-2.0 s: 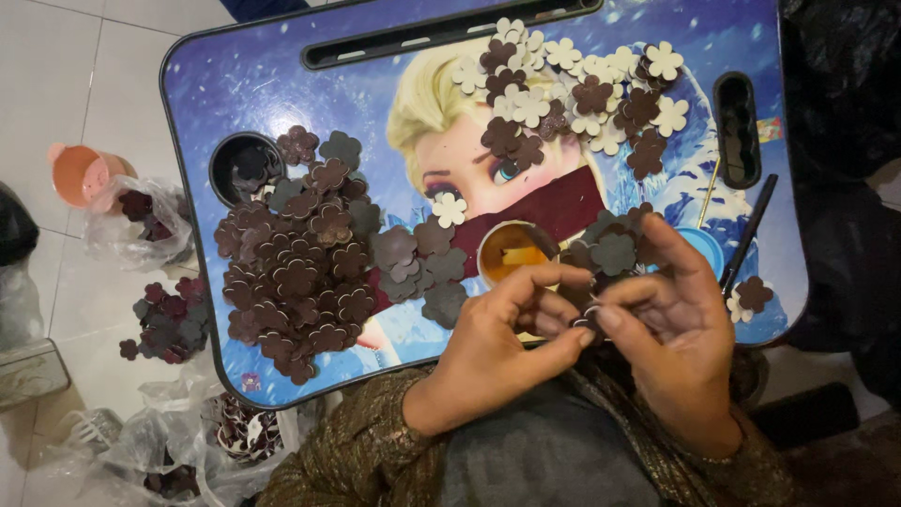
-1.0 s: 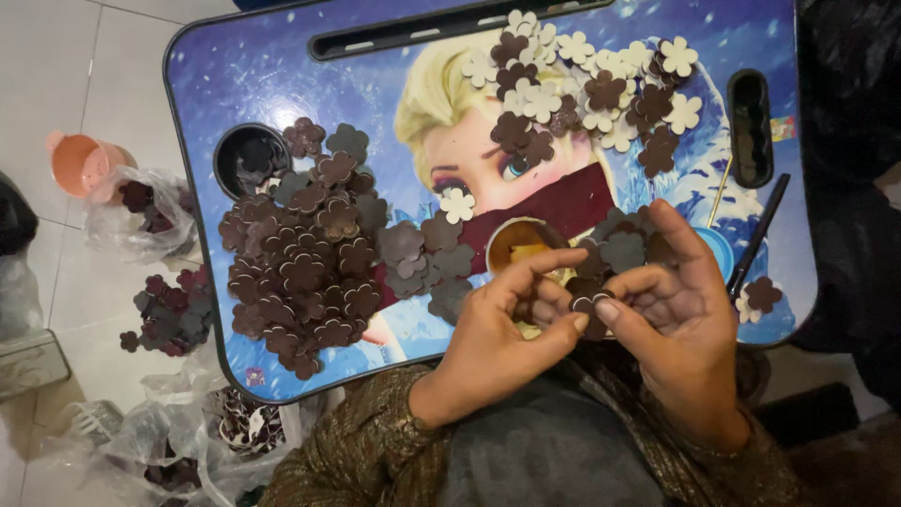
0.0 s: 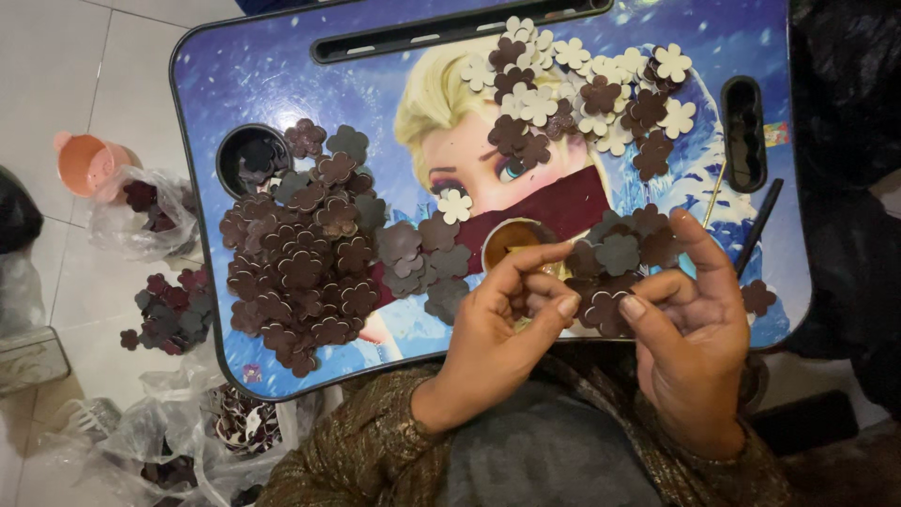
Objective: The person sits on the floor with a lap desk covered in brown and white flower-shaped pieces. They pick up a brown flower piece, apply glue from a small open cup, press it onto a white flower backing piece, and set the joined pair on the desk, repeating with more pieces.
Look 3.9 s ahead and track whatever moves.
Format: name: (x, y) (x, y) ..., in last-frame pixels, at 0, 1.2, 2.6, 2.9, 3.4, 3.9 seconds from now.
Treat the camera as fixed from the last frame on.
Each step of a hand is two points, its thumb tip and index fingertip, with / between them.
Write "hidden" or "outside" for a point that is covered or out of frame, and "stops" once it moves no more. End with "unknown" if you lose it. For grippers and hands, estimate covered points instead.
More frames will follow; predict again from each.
layered brown flower piece: (607, 311) (484, 115) outside outside (406, 143) (409, 142)
left hand: (573, 307)/(570, 249) (466, 119)/(456, 105) (351, 2)/outside (398, 6)/outside (387, 153)/(385, 118) (436, 181)/(429, 147)
right hand: (631, 306)/(679, 220) (615, 291)/(677, 243) (600, 296)/(657, 254) stops

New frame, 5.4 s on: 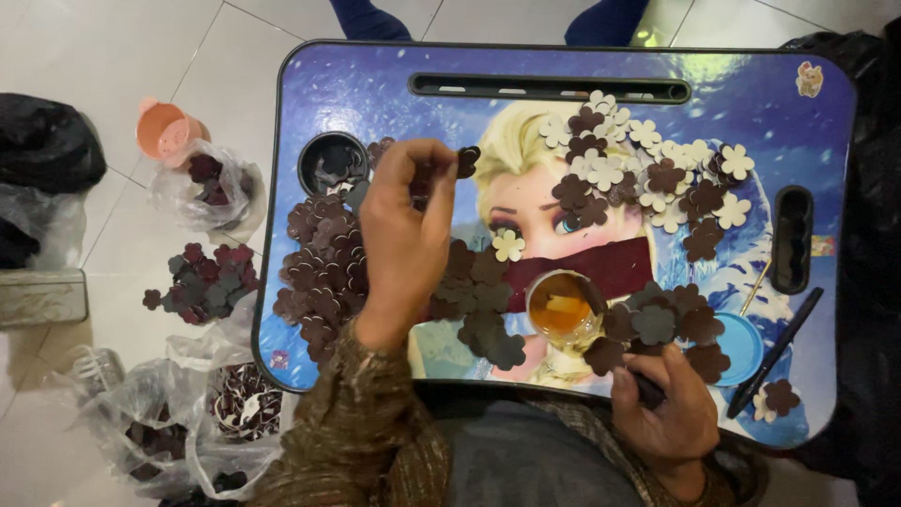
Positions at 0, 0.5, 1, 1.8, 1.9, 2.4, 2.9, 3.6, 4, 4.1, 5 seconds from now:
layered brown flower piece: (466, 161) (383, 148) (390, 116) (343, 95) stops
left hand: (448, 167)/(440, 154) (359, 174)/(368, 138) (385, 126)/(387, 90) (315, 104)/(339, 91) (321, 120)/(351, 103) (335, 122)/(362, 97) (462, 355)/(472, 317) (482, 303)/(474, 268) (481, 305)/(472, 272) (480, 303)/(473, 274) (477, 308)/(481, 283)
right hand: (622, 366)/(678, 343) (634, 365)/(680, 343) (641, 365)/(684, 340) (642, 371)/(683, 350) (640, 370)/(682, 349) (644, 372)/(687, 352) (661, 376)/(722, 346) (667, 368)/(748, 335) (678, 366)/(748, 331) (676, 363)/(752, 328) (781, 345)/(895, 323)

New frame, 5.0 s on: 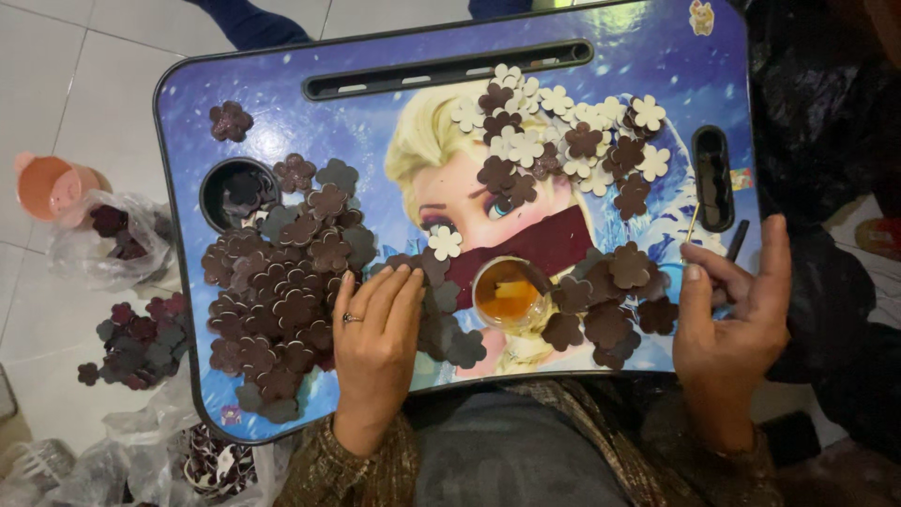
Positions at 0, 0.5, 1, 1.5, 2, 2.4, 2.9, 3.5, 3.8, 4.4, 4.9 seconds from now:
pile of layered brown flowers: (279, 286) (279, 286) (279, 286) (282, 275) (294, 268) (290, 236) (270, 237) stops
left hand: (417, 295)/(415, 271) (451, 315)/(452, 291) (362, 329)/(285, 293) (371, 320)/(258, 284) (372, 335)/(213, 303) (367, 312)/(199, 249) (308, 353)/(154, 325) (253, 336)/(139, 316) (249, 329)/(135, 314) (233, 314)/(126, 300) (245, 303)/(138, 287)
right hand: (692, 268)/(777, 227) (651, 280)/(719, 229) (652, 299)/(745, 269) (663, 292)/(760, 259) (670, 291)/(774, 259) (665, 293)/(765, 257) (664, 305)/(751, 289) (639, 297)/(719, 267) (622, 292)/(695, 252) (596, 301)/(651, 261) (585, 300)/(628, 258)

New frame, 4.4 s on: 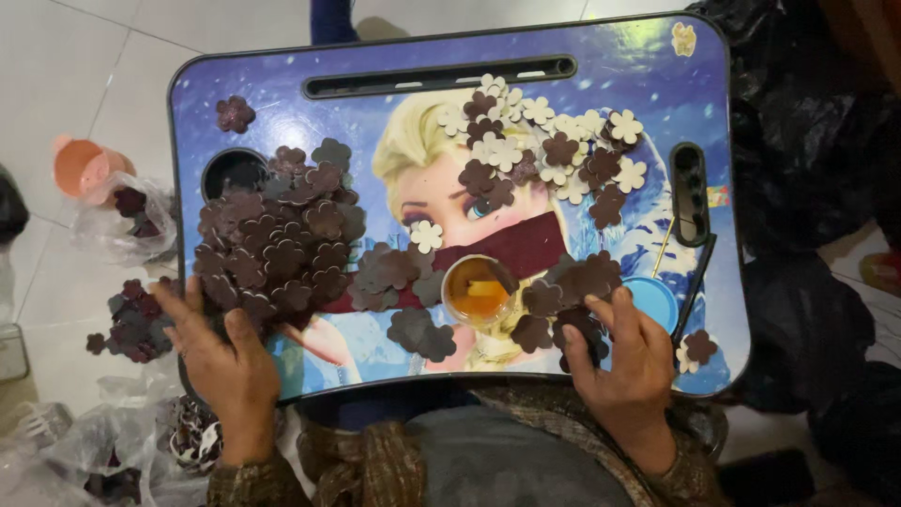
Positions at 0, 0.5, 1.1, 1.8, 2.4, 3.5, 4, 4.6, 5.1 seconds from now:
small brown flower piece with white back: hidden hidden hidden hidden hidden (522, 352) (368, 264) (443, 293) (450, 291)
left hand: (238, 304)/(148, 284) (250, 296)/(160, 274) (249, 298)/(166, 272) (353, 341)/(325, 314) (454, 313)/(432, 260) (470, 358)/(464, 303) (360, 285)/(361, 268) (431, 313)/(442, 302) (431, 305)/(437, 272)
right hand: (573, 323)/(622, 288) (563, 321)/(600, 283) (571, 321)/(609, 286) (587, 305)/(637, 267) (621, 259)/(701, 159) (540, 360)/(560, 257) (541, 315)/(514, 269) (488, 335)/(518, 284) (502, 364)/(534, 324)

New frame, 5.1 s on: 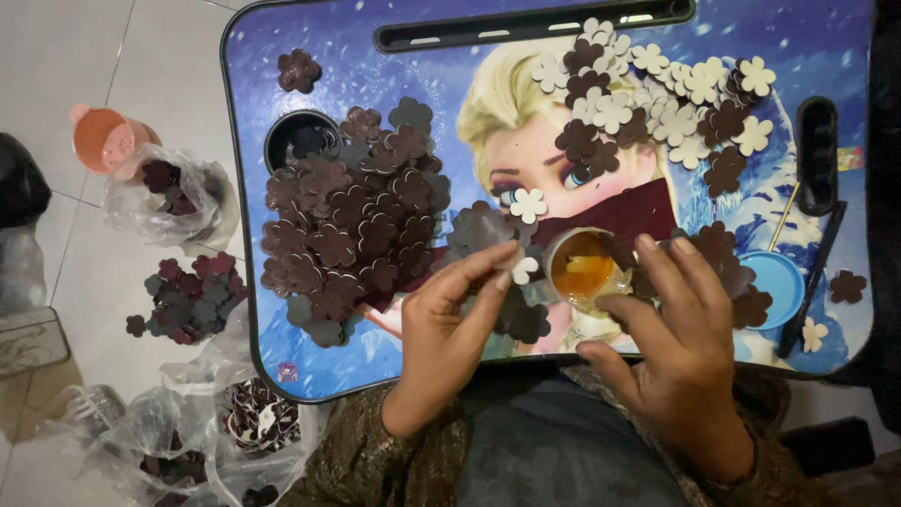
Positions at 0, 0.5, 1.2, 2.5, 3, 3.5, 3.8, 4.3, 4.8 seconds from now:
small brown flower piece with white back: (522, 268) (554, 279) (570, 300) (634, 283) (672, 262) (676, 313) (679, 302) stops
left hand: (501, 282)/(507, 248) (530, 291)/(511, 223) (551, 306)/(531, 231) (491, 281)/(487, 249) (509, 288)/(504, 268) (519, 334)/(509, 297) (517, 321)/(509, 285) (490, 313)/(498, 284) (528, 324)/(518, 281)
right hand: (579, 342)/(611, 301) (619, 353)/(603, 325) (611, 322)/(585, 296) (665, 305)/(730, 242) (698, 278)/(734, 214) (702, 323)/(745, 256) (704, 315)/(747, 250) (709, 307)/(758, 239) (704, 307)/(751, 243)

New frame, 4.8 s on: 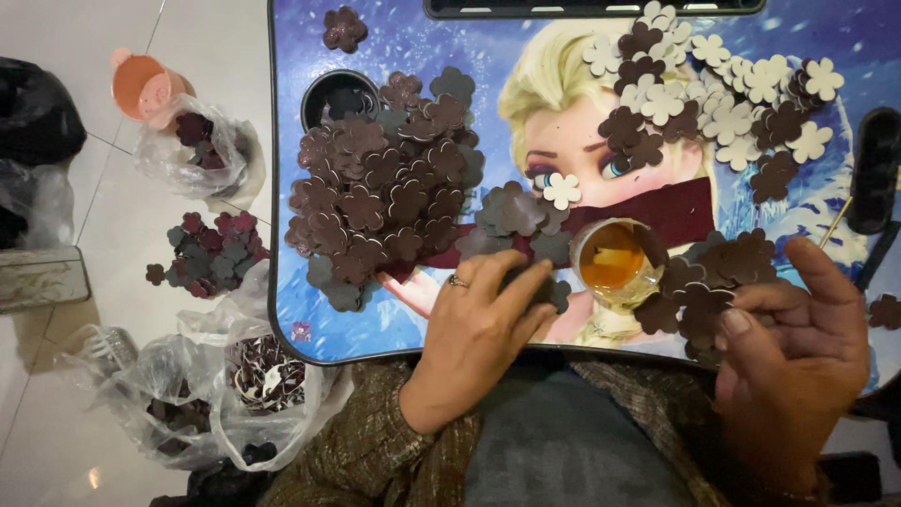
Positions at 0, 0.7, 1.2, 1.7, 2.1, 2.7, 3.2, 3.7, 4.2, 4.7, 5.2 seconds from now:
small brown flower piece with white back: (707, 304) (694, 306) (684, 308) (622, 345) (598, 332) (587, 319) (582, 313) (574, 308) (581, 323) (582, 325) (592, 329)
larger brown flower piece: hidden (544, 283) (534, 281) (559, 291) (572, 314) (585, 316) (582, 311) (574, 305) (581, 320) (582, 322) (592, 326)
left hand: (547, 311)/(542, 267) (527, 314)/(542, 304) (518, 308)/(519, 293) (548, 310)/(537, 266) (550, 317)/(569, 267) (551, 317)/(570, 258) (537, 309)/(562, 255) (562, 314)/(550, 241) (577, 326)/(552, 231) (579, 324)/(553, 236) (581, 341)/(573, 256)
right hand: (732, 315)/(792, 253) (719, 317)/(777, 260) (712, 319)/(767, 254) (652, 347)/(692, 255) (633, 337)/(655, 246) (625, 323)/(652, 239) (619, 319)/(659, 230) (615, 325)/(670, 235) (607, 337)/(649, 236) (615, 352)/(669, 244) (621, 333)/(678, 229)

